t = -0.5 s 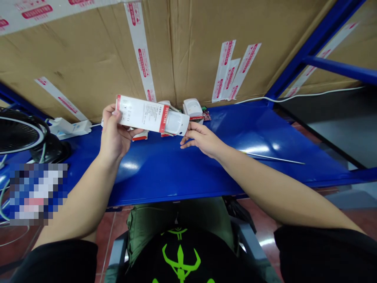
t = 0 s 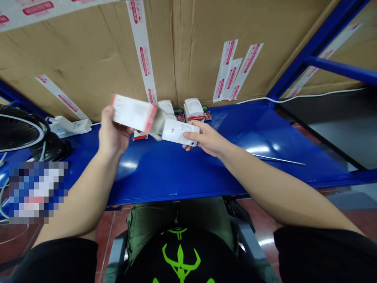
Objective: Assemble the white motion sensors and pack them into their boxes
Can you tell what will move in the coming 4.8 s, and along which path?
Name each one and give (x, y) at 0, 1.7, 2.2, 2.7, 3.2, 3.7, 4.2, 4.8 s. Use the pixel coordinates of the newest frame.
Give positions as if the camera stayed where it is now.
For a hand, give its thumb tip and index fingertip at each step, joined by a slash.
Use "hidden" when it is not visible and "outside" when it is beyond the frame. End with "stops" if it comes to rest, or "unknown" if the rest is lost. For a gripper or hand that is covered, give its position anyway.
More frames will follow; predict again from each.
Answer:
white and red cardboard box: (134, 114) hidden hidden (232, 121) stops
white motion sensor body: (180, 132) (173, 161) (173, 161) (173, 161) (175, 157) (161, 151) (155, 155) (157, 159)
long black and yellow screwdriver: (262, 157) (262, 157) (262, 157) (262, 157) (262, 157) (237, 147) (274, 140) (235, 159)

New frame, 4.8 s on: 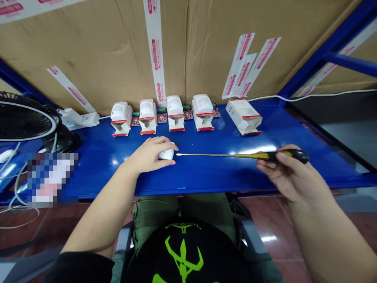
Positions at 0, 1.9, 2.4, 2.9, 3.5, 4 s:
white motion sensor body: (164, 153) (160, 161) (160, 161) (165, 159) stops
long black and yellow screwdriver: (244, 156) (246, 164) (241, 164) (245, 163) (247, 164) (241, 162)
right hand: (274, 167)/(289, 150) (279, 174)/(292, 153) (267, 166)/(277, 159) (269, 163)/(277, 161) (269, 161)/(280, 162) (259, 166)/(268, 160)

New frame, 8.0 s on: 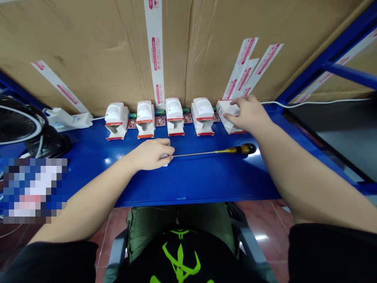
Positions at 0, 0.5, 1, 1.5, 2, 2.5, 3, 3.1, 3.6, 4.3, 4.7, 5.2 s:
white motion sensor body: (164, 158) (163, 156) (160, 153) (160, 153) (160, 153) (159, 151) (161, 150) (162, 150) (154, 151) (174, 154) (176, 152) (177, 152)
long black and yellow screwdriver: (217, 153) (214, 151) (211, 150) (212, 150) (210, 151) (212, 149) (219, 149) (224, 148) (228, 148) (236, 150) stops
left hand: (171, 157)/(165, 162) (169, 156)/(163, 160) (167, 160)/(164, 154) (166, 161)/(164, 153) (168, 161)/(165, 154) (169, 162)/(167, 151) (171, 150)/(172, 151) (174, 152)/(174, 150) (153, 161)/(159, 144) (179, 169)/(179, 145) (183, 166)/(181, 146) (182, 165)/(181, 147)
right hand: (220, 116)/(222, 108) (227, 153)/(229, 153) (221, 151)/(223, 154) (218, 149)/(219, 153) (214, 152)/(216, 155) (216, 151)/(224, 151) (224, 152)/(232, 152) (229, 151)/(237, 151) (233, 150)/(233, 149) (183, 170)/(177, 142) (182, 166)/(186, 140) (182, 166)/(189, 140)

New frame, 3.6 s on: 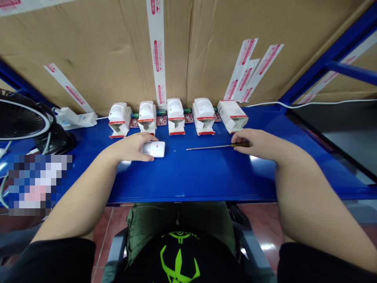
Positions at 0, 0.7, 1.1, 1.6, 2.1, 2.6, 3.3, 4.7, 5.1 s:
white motion sensor body: (154, 149) (173, 151) (175, 149) (175, 148) (176, 149) (179, 151) (185, 162) (186, 159) (187, 159)
white sensor front cover: hidden hidden hidden hidden hidden (166, 140) (141, 148) (138, 149) (138, 149)
red circuit board with green battery: hidden hidden hidden hidden hidden (180, 149) (185, 161) (186, 158) (187, 158)
long black and yellow screwdriver: (227, 146) (232, 146) (232, 146) (232, 146) (232, 146) (232, 146) (232, 146) (264, 104) (195, 94)
left hand: (152, 158)/(159, 142) (178, 166)/(178, 143) (181, 163)/(180, 144) (180, 161)/(180, 144) (181, 162)/(181, 143) (172, 149)/(171, 131) (148, 154)/(147, 140) (179, 167)/(185, 155) (180, 167)/(181, 158)
right hand: (232, 148)/(233, 147) (181, 166)/(176, 139) (181, 162)/(185, 137) (180, 162)/(187, 137) (181, 162)/(189, 138) (183, 161)/(190, 138) (195, 171)/(189, 157) outside (181, 26)/outside

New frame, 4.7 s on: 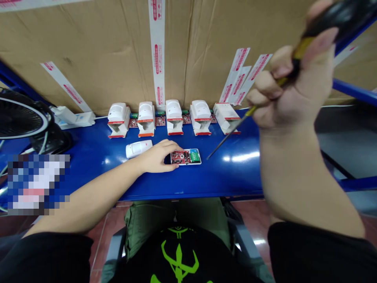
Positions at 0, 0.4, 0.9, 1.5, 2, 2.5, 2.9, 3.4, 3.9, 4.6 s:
long black and yellow screwdriver: (256, 108) (195, 97) (190, 103) (188, 101) (191, 100) (183, 107) (178, 104) (179, 102) (178, 105) (180, 102)
right hand: (303, 21)/(291, 22) (187, 38)/outside (183, 49)/(203, 15) (175, 66)/(197, 20) (182, 57)/(208, 15) (155, 74)/(173, 19) (167, 51)/(166, 39) (186, 5)/(159, 65) (162, 37)/(164, 76) (168, 37)/(149, 74)

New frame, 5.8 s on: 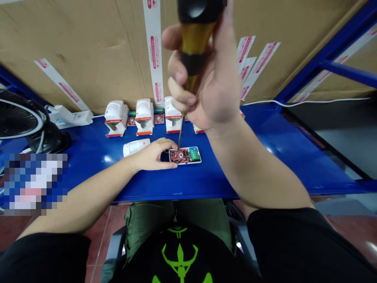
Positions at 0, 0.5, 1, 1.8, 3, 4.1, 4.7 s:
white sensor front cover: (137, 147) (137, 147) (141, 139) (161, 144) (168, 141) (137, 148) (137, 148)
red circuit board with green battery: (185, 156) (185, 156) (185, 156) (185, 156) (182, 155) (185, 153) (191, 148)
long black and yellow screwdriver: (189, 90) (217, 77) (226, 121) (253, 144) stops
left hand: (178, 165)/(177, 154) (171, 141)/(170, 143) (157, 142)/(160, 138) (162, 154)/(170, 138) (167, 151)/(172, 131) (176, 164)/(180, 152) (175, 165)/(180, 150)
right hand: outside/(161, 40) outside/(208, 13) (201, 99)/(198, 105) (201, 158)/(198, 143) (188, 165)/(183, 148) (192, 159)/(182, 151) (189, 151)/(193, 140)

